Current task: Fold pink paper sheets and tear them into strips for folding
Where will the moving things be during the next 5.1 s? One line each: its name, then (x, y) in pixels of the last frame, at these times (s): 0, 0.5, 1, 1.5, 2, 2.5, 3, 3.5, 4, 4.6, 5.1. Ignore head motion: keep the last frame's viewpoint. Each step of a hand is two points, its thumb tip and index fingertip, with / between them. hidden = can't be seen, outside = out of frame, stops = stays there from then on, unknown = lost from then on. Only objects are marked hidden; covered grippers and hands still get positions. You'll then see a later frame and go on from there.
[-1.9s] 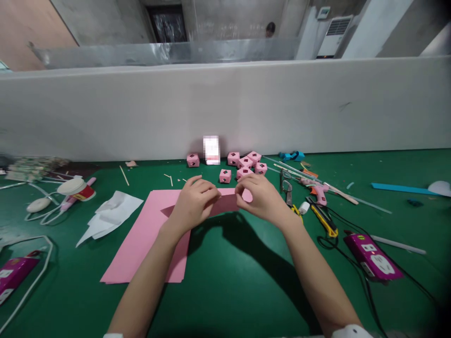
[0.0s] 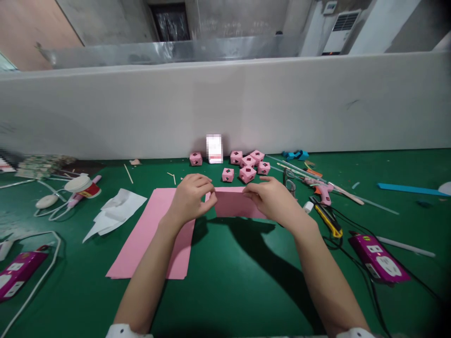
folded pink paper sheet: (236, 205) (235, 204) (230, 211) (223, 198) (217, 193) (221, 196) (220, 201) (226, 207) (229, 205) (229, 179) (222, 190)
left hand: (213, 191)/(214, 196) (224, 197)/(225, 189) (225, 197)/(224, 201) (201, 187)/(204, 191) (188, 183)/(189, 185) (208, 189)/(209, 192) (211, 192)/(212, 195) (220, 196)/(224, 199) (197, 187)/(199, 190) (204, 185)/(203, 182) (210, 185)/(209, 172)
right hand: (251, 192)/(243, 197) (246, 192)/(239, 194) (234, 196)/(234, 199) (249, 191)/(247, 192) (260, 184)/(258, 185) (241, 188)/(241, 179) (233, 191)/(229, 192) (229, 196)/(227, 199) (242, 186)/(238, 192) (256, 167)/(255, 169) (239, 179)/(241, 177)

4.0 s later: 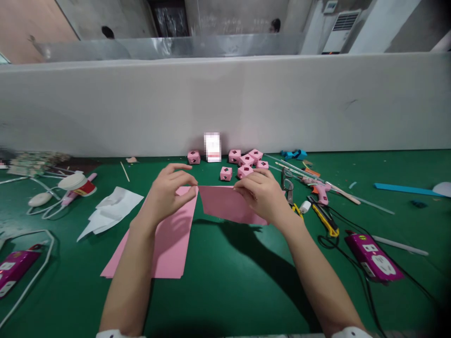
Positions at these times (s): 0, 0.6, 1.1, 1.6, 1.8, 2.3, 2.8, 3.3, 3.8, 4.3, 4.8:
folded pink paper sheet: (227, 204) (227, 178) (220, 189) (223, 189) (222, 190) (196, 180) (205, 186) (210, 168) (224, 189) (220, 194) (223, 195)
left hand: (194, 186)/(197, 188) (201, 184)/(200, 180) (208, 184)/(206, 171) (219, 185)/(221, 184) (213, 182)/(215, 184) (168, 164)/(177, 166) (198, 175)/(215, 179) (187, 167)/(158, 152) (218, 190)/(224, 185) (216, 193)/(220, 194) (212, 188)/(212, 191)
right hand: (240, 185)/(236, 191) (254, 166)/(254, 168) (238, 178)/(239, 176) unknown

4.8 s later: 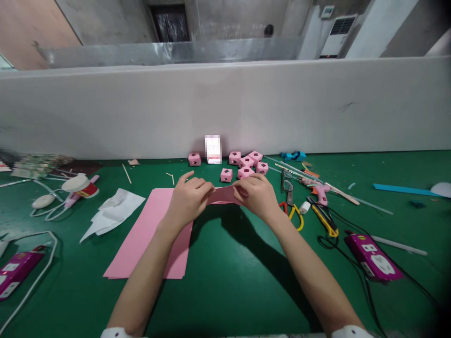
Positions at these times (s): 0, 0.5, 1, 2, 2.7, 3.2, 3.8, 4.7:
folded pink paper sheet: (223, 195) (224, 196) (222, 199) (220, 202) (217, 199) (226, 200) (230, 205) (229, 199)
left hand: (212, 189)/(212, 192) (211, 189)/(211, 192) (214, 193)/(215, 196) (202, 188)/(203, 192) (206, 189)/(207, 193) (222, 198)/(225, 199) (214, 192)/(216, 194) (213, 189)/(216, 183)
right hand: (236, 186)/(234, 188) (248, 179)/(246, 182) (230, 189)/(228, 188) (244, 188)/(243, 191) (233, 189)/(232, 179) (228, 197)/(227, 200) (242, 189)/(239, 194) (245, 186)/(244, 189)

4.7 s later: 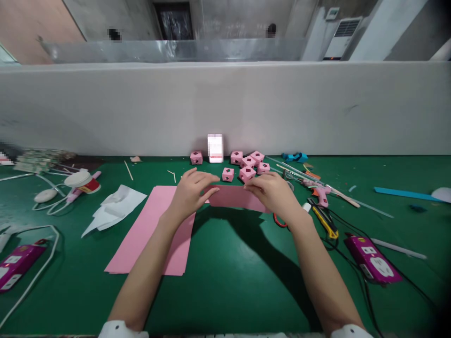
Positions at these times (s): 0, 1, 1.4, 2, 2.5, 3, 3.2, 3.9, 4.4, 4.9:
folded pink paper sheet: (231, 198) (226, 192) (218, 183) (229, 202) (233, 200) (241, 184) (238, 187) (234, 191) (230, 194) (219, 198)
left hand: (216, 188)/(219, 182) (206, 178)/(206, 180) (195, 173)/(195, 176) (223, 191)/(225, 193) (202, 181)/(203, 185) (212, 181)/(212, 177) (210, 180)/(214, 177) (212, 182)/(214, 187) (211, 178)/(216, 183) (215, 189)/(215, 190)
right hand: (248, 186)/(246, 189) (251, 185)/(249, 187) (268, 173)/(266, 174) (233, 192)/(231, 195) (240, 187)/(237, 191) (268, 165)/(263, 164) (262, 166)/(258, 163) (255, 169)/(254, 163) (245, 174)/(245, 169) (235, 183)/(244, 168)

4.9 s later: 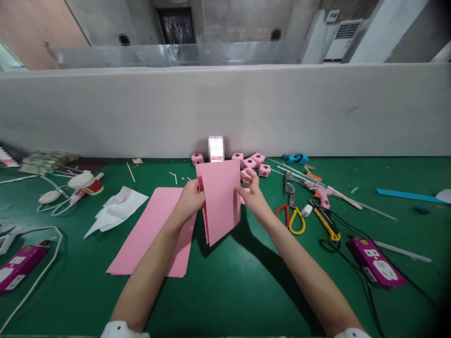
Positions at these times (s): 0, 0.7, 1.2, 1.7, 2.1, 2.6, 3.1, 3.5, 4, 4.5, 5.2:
folded pink paper sheet: (221, 199) (219, 178) (202, 202) (209, 203) (228, 180) (230, 194) (226, 206) (224, 197) (215, 193) (222, 204) (226, 201)
left hand: (216, 191)/(217, 192) (202, 179)/(187, 194) (184, 172)/(191, 177) (194, 182)/(196, 178) (216, 188)/(204, 162) (223, 198)/(225, 197) (221, 193)/(222, 196) (209, 187)/(210, 191) (195, 180)/(197, 183) (211, 187)/(214, 188) (211, 188)/(214, 191)
right hand: (236, 184)/(244, 169) (255, 176)/(271, 153) (227, 190)/(233, 174) (228, 195)/(226, 183) (249, 189)/(235, 180) (241, 197)/(228, 195) (229, 196)/(230, 199) (242, 186)/(242, 190) (265, 173)/(263, 177) (235, 188)/(233, 189) (240, 188)/(237, 193)

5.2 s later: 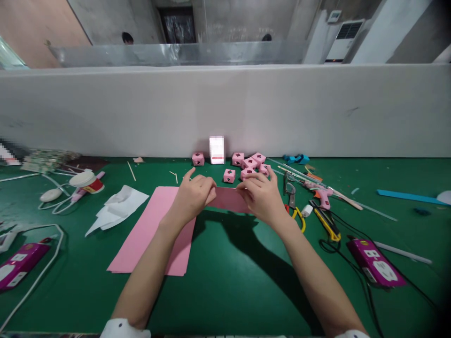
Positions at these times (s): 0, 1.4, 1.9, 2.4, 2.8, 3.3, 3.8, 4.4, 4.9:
folded pink paper sheet: (227, 200) (224, 202) (223, 191) (222, 203) (232, 203) (231, 198) (239, 178) (232, 185) (224, 199)
left hand: (212, 187)/(215, 190) (219, 192)/(219, 194) (205, 183)/(206, 185) (219, 190)/(218, 192) (225, 195)/(228, 196) (207, 185)/(208, 188) (208, 181)/(210, 176) (211, 180)/(214, 184) (216, 188)/(217, 182)
right hand: (241, 188)/(238, 192) (240, 189)/(238, 191) (259, 179)/(258, 181) (237, 188)/(236, 182) (234, 194)/(232, 196) (244, 187)/(244, 192) (264, 168)/(262, 169) (254, 172)/(253, 173) (240, 181)/(243, 172)

